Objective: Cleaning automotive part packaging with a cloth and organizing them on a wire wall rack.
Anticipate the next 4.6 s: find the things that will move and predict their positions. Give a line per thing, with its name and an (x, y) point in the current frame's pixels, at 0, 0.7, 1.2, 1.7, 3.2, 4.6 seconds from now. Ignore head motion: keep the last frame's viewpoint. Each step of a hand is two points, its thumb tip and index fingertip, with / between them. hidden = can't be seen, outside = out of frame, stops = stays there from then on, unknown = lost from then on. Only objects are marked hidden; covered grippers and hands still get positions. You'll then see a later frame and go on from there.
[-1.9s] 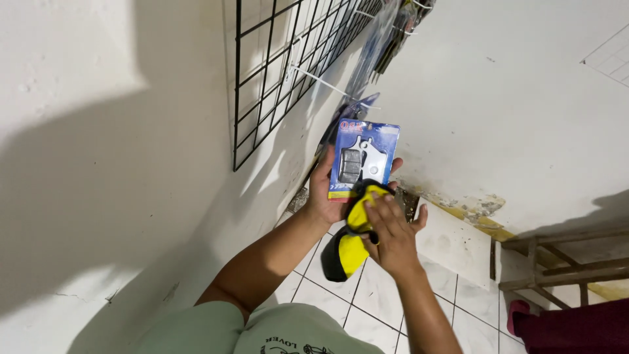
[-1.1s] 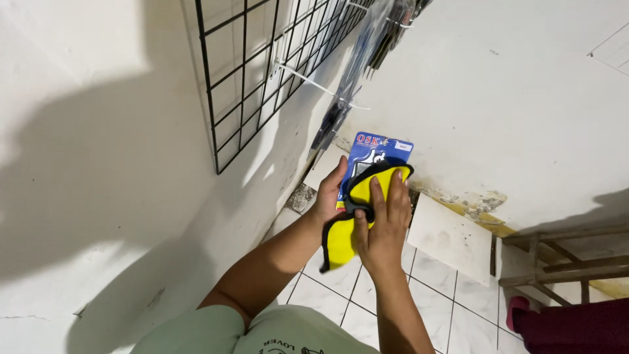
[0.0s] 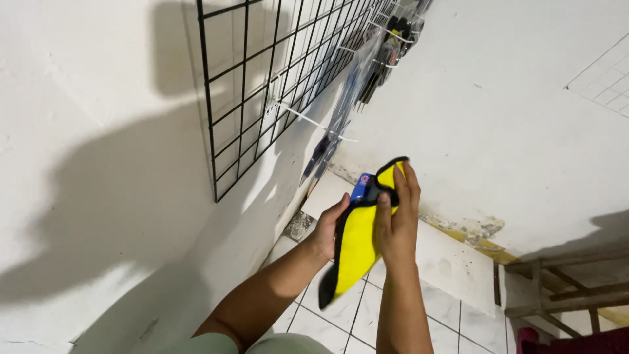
blue brake pad package: (363, 197) (363, 202) (365, 204) (370, 198) (378, 205) (382, 196)
yellow and black cloth: (362, 230) (360, 240) (359, 243) (360, 241) (361, 240) (369, 242)
left hand: (346, 197)/(369, 203) (341, 196)/(369, 201) (343, 195)/(369, 201) (346, 199)/(372, 210) (351, 200)/(376, 210) (354, 208)/(380, 214)
right hand: (383, 195)/(395, 166) (377, 210)/(412, 187) (393, 220)/(418, 196) (382, 212)/(426, 190) (361, 221)/(433, 192) (398, 201)/(425, 180)

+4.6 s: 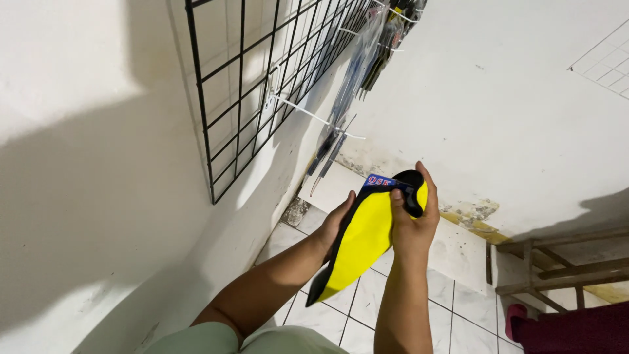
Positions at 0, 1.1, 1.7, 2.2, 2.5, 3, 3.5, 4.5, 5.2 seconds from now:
blue brake pad package: (378, 185) (372, 203) (381, 190) (389, 191) (386, 192) (382, 193) stops
yellow and black cloth: (368, 232) (375, 234) (375, 237) (379, 235) (381, 235) (366, 245) (364, 240) (355, 246) (357, 248)
left hand: (351, 199)/(377, 204) (348, 197)/(377, 207) (355, 201)/(381, 211) (358, 203)/(379, 210) (359, 201)/(379, 207) (350, 184)/(372, 187) (347, 185)/(369, 188) (348, 183)/(375, 189) (343, 181)/(369, 182)
right hand: (395, 189)/(422, 166) (399, 201)/(421, 174) (415, 195)/(411, 200) (415, 192)/(414, 193) (417, 195)/(435, 191) (399, 208)/(412, 198) (400, 206)/(416, 194) (362, 217)/(411, 186) (367, 219)/(403, 186)

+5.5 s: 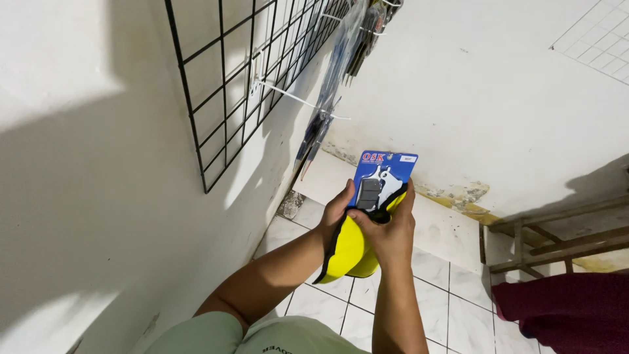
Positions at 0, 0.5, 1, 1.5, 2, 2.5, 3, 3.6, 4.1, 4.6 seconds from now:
blue brake pad package: (381, 184) (371, 181) (379, 191) (373, 182) (382, 172) (389, 175) (402, 178) (406, 178) (371, 176) (364, 182)
yellow and black cloth: (355, 241) (357, 245) (379, 229) (366, 239) (367, 210) (363, 228) (358, 219) stops
left hand: (353, 176)/(383, 181) (336, 171)/(363, 169) (351, 188)/(380, 191) (341, 175)/(368, 171) (352, 171)/(381, 179) (337, 153)/(386, 168) (342, 171)/(384, 186) (347, 180)/(378, 183) (343, 171)/(380, 177) (346, 176)/(376, 180)
right hand: (345, 214)/(405, 177) (374, 215)/(390, 185) (402, 194)/(416, 173) (389, 215)/(425, 210) (341, 229)/(368, 189) (330, 226)/(353, 184) (338, 205)/(361, 166) (349, 198)/(367, 162) (354, 197)/(373, 162) (367, 198)/(384, 166)

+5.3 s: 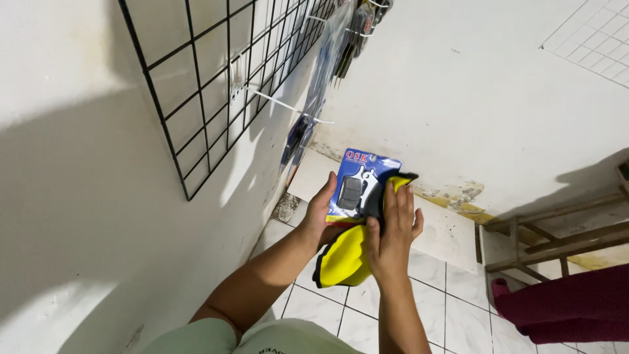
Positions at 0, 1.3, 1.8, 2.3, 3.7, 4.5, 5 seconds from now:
blue brake pad package: (362, 188) (375, 208) (372, 213) (369, 211) (371, 214) (368, 212) (365, 210)
yellow and black cloth: (360, 237) (396, 245) (392, 232) (381, 232) (377, 233) stops
left hand: (327, 174)/(359, 176) (361, 216)/(364, 176) (368, 222)/(374, 185) (369, 226)/(377, 190) (357, 222)/(378, 193) (359, 221)/(376, 195) (364, 222)/(373, 193)
right hand: (368, 217)/(387, 185) (449, 196)/(456, 191) (388, 192)/(397, 179) (398, 185)/(409, 177) (382, 188)/(402, 171) (396, 185)/(403, 168) (400, 191)/(407, 169)

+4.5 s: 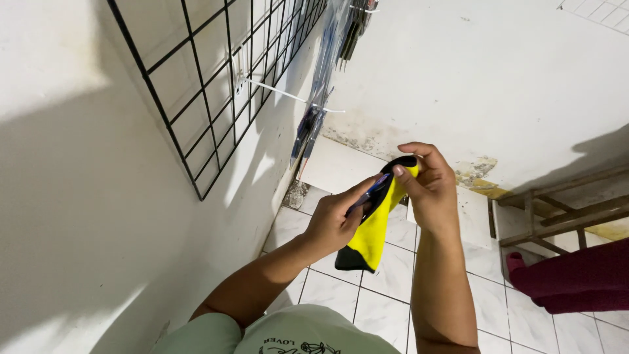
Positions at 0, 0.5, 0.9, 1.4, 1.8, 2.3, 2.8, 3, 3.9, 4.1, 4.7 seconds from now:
blue brake pad package: (368, 196) (364, 194) (364, 194) (360, 195) (363, 192) (362, 186) (361, 190) (361, 190) (359, 182) (355, 185) (356, 191)
yellow and black cloth: (374, 218) (378, 218) (376, 217) (375, 216) (376, 216) (377, 216) (377, 219) (373, 221) (362, 222) (361, 223) (375, 220)
left hand: (360, 205)/(374, 177) (363, 206)/(370, 176) (363, 208)/(370, 174) (360, 206)/(362, 159) (360, 206)/(360, 153) (356, 202)/(344, 148) (360, 206)/(362, 166) (359, 208)/(360, 170) (355, 199)/(345, 154) (356, 204)/(349, 159) (357, 209)/(357, 166)
right hand: (395, 166)/(401, 146) (400, 172)/(406, 148) (393, 177)/(404, 143) (383, 172)/(398, 139) (387, 170)/(403, 136) (400, 175)/(413, 143) (396, 175)/(414, 141) (395, 180)/(412, 144) (391, 178)/(401, 153) (396, 170)/(395, 160) (411, 153)/(405, 146)

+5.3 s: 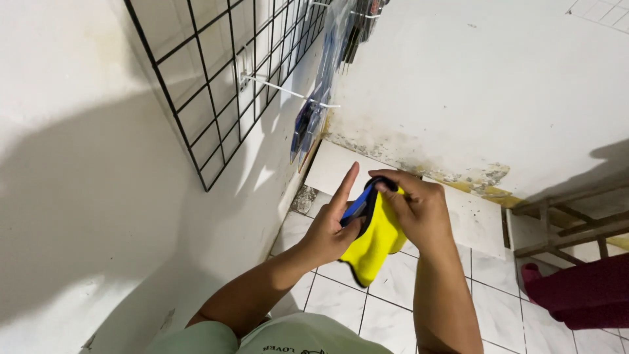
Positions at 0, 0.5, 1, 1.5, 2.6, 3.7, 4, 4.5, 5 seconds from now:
left hand: (361, 222)/(354, 164) (362, 223)/(356, 166) (359, 222)/(351, 166) (359, 224)/(351, 169) (362, 221)/(344, 163) (361, 220)/(339, 164) (362, 222)/(339, 166) (361, 223)/(342, 168) (361, 222)/(338, 166)
right hand: (376, 190)/(372, 178) (374, 203)/(372, 187) (366, 206)/(374, 172) (368, 199)/(376, 169) (380, 202)/(393, 162) (390, 191)/(414, 153) (412, 182)/(421, 154) (402, 189)/(432, 147) (405, 185)/(425, 158)

